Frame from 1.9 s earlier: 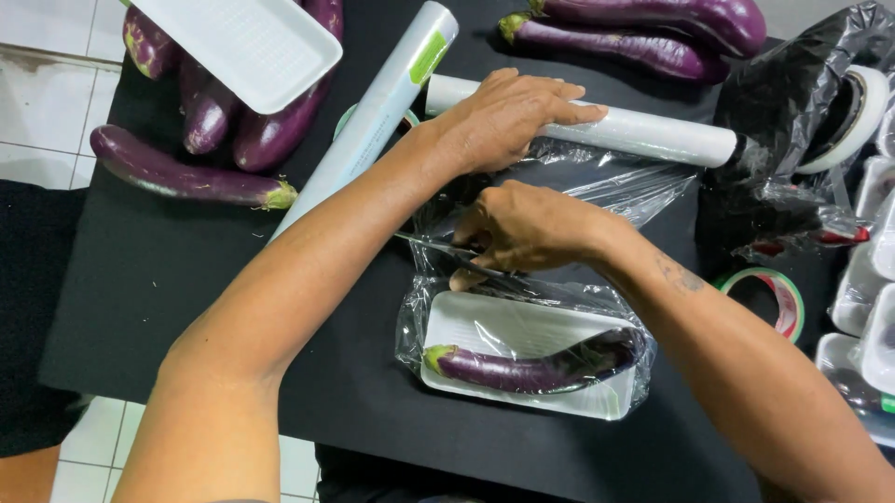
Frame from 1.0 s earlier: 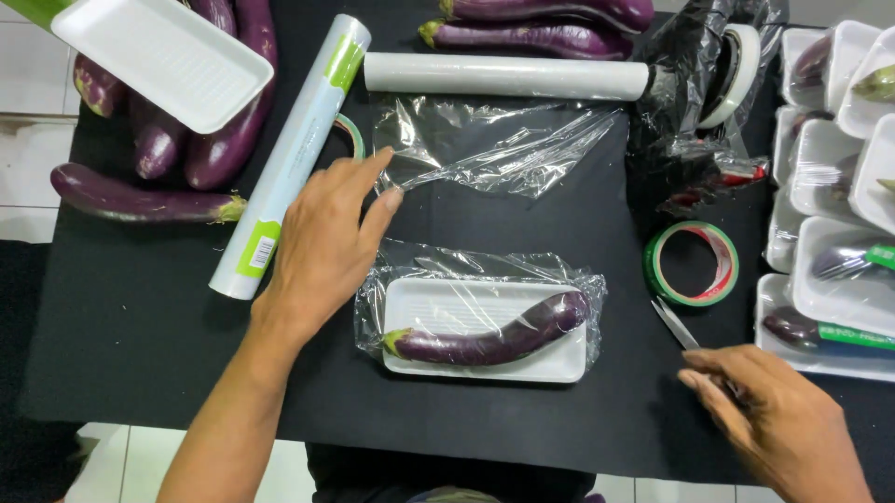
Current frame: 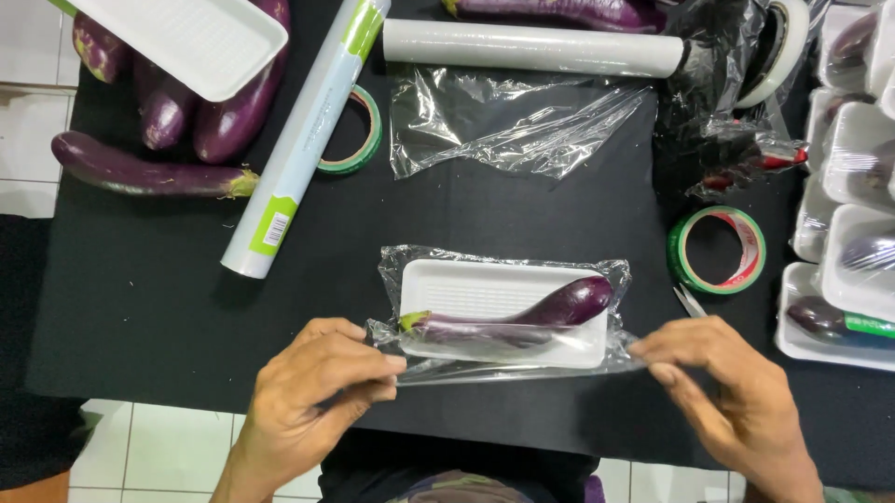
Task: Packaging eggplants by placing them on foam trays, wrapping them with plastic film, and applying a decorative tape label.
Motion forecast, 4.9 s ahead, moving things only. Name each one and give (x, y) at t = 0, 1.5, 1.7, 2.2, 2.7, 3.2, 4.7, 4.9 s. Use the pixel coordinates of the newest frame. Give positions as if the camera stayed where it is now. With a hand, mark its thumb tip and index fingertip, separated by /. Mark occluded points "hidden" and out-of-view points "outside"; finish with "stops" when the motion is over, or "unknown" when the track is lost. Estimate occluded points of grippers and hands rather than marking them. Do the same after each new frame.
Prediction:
cut sheet of clear plastic film: (503, 347) (498, 391) stops
left hand: (395, 386)/(397, 363) outside/(397, 472) (378, 498)/(389, 471) (408, 251)/(409, 247) (408, 249)/(412, 259) (432, 249)/(432, 260) (453, 238)/(457, 226) (454, 238)/(458, 229)
right hand: (657, 366)/(647, 364) (597, 502)/(595, 464) (658, 474)/(662, 452) (604, 267)/(605, 279) (611, 268)/(612, 280) (584, 253)/(590, 275) (461, 246)/(471, 260) (477, 252)/(484, 259)

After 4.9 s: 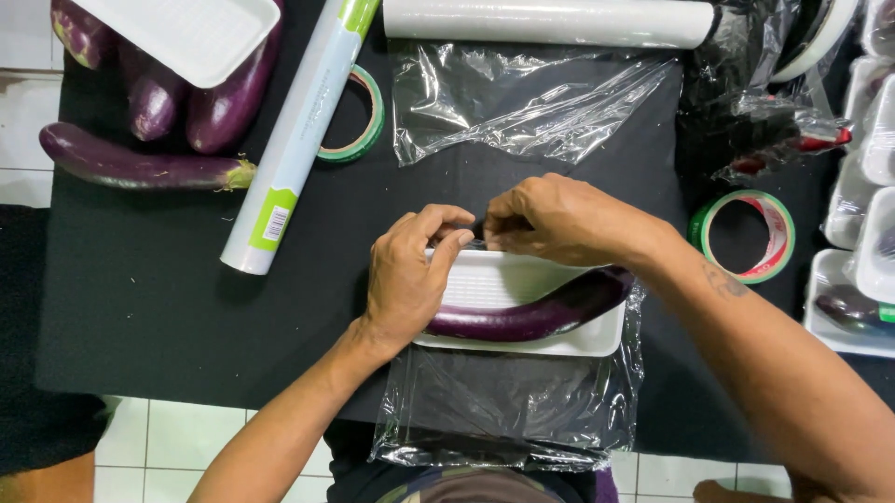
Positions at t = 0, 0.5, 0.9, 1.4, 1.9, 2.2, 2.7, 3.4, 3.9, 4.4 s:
white foam tray: (517, 302) (522, 307) (527, 310) (521, 306) (521, 310) (521, 311) (521, 308) (524, 311) (521, 305) (530, 287)
long curved purple eggplant: (526, 321) (530, 327) (531, 330) (523, 324) (524, 331) (527, 336) (533, 346) (528, 324) (527, 322) (538, 298)
left hand: (466, 230)/(471, 220) (471, 229)/(478, 223) (473, 230)/(481, 226) (470, 231)/(478, 223) (460, 252)/(469, 258) (455, 244)/(465, 257) (435, 277)/(457, 262) (476, 245)/(476, 223) (436, 252)/(424, 245) (417, 362)/(403, 340)
right hand: (491, 244)/(498, 251) (534, 251)/(534, 265) (550, 256)/(551, 270) (579, 261)/(576, 264) (594, 284)/(591, 278) (620, 287)/(584, 283) (657, 294)/(620, 284) (519, 254)/(529, 258) (580, 270)/(585, 269) (674, 318)/(676, 312)

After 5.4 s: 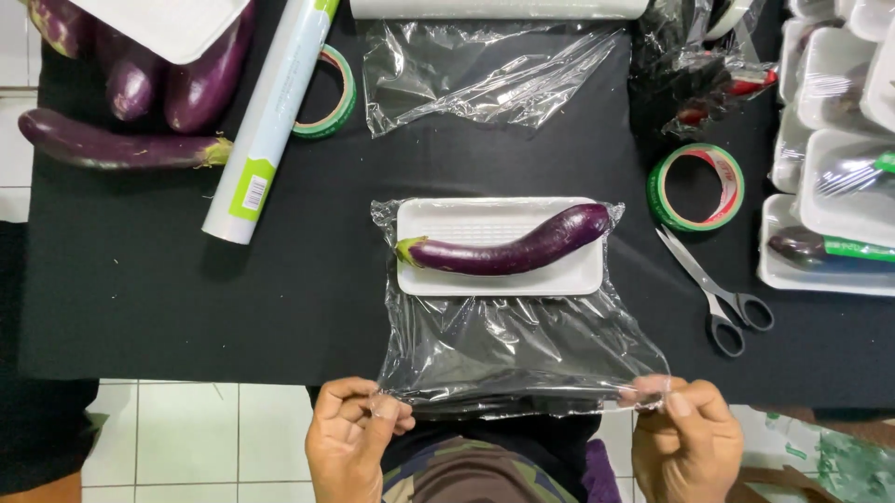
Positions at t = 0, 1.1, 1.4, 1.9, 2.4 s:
cut sheet of clear plastic film: (515, 335) (501, 221) (501, 211) (498, 226) (492, 223)
left hand: (390, 397)/(373, 386) (392, 171)/(391, 177) (384, 165)/(383, 177) (385, 160)/(388, 169) (414, 163)/(407, 155)
right hand: (670, 394)/(667, 413) (600, 175)/(602, 184) (602, 163)/(603, 171) (527, 203)/(526, 185) (509, 198)/(517, 206)

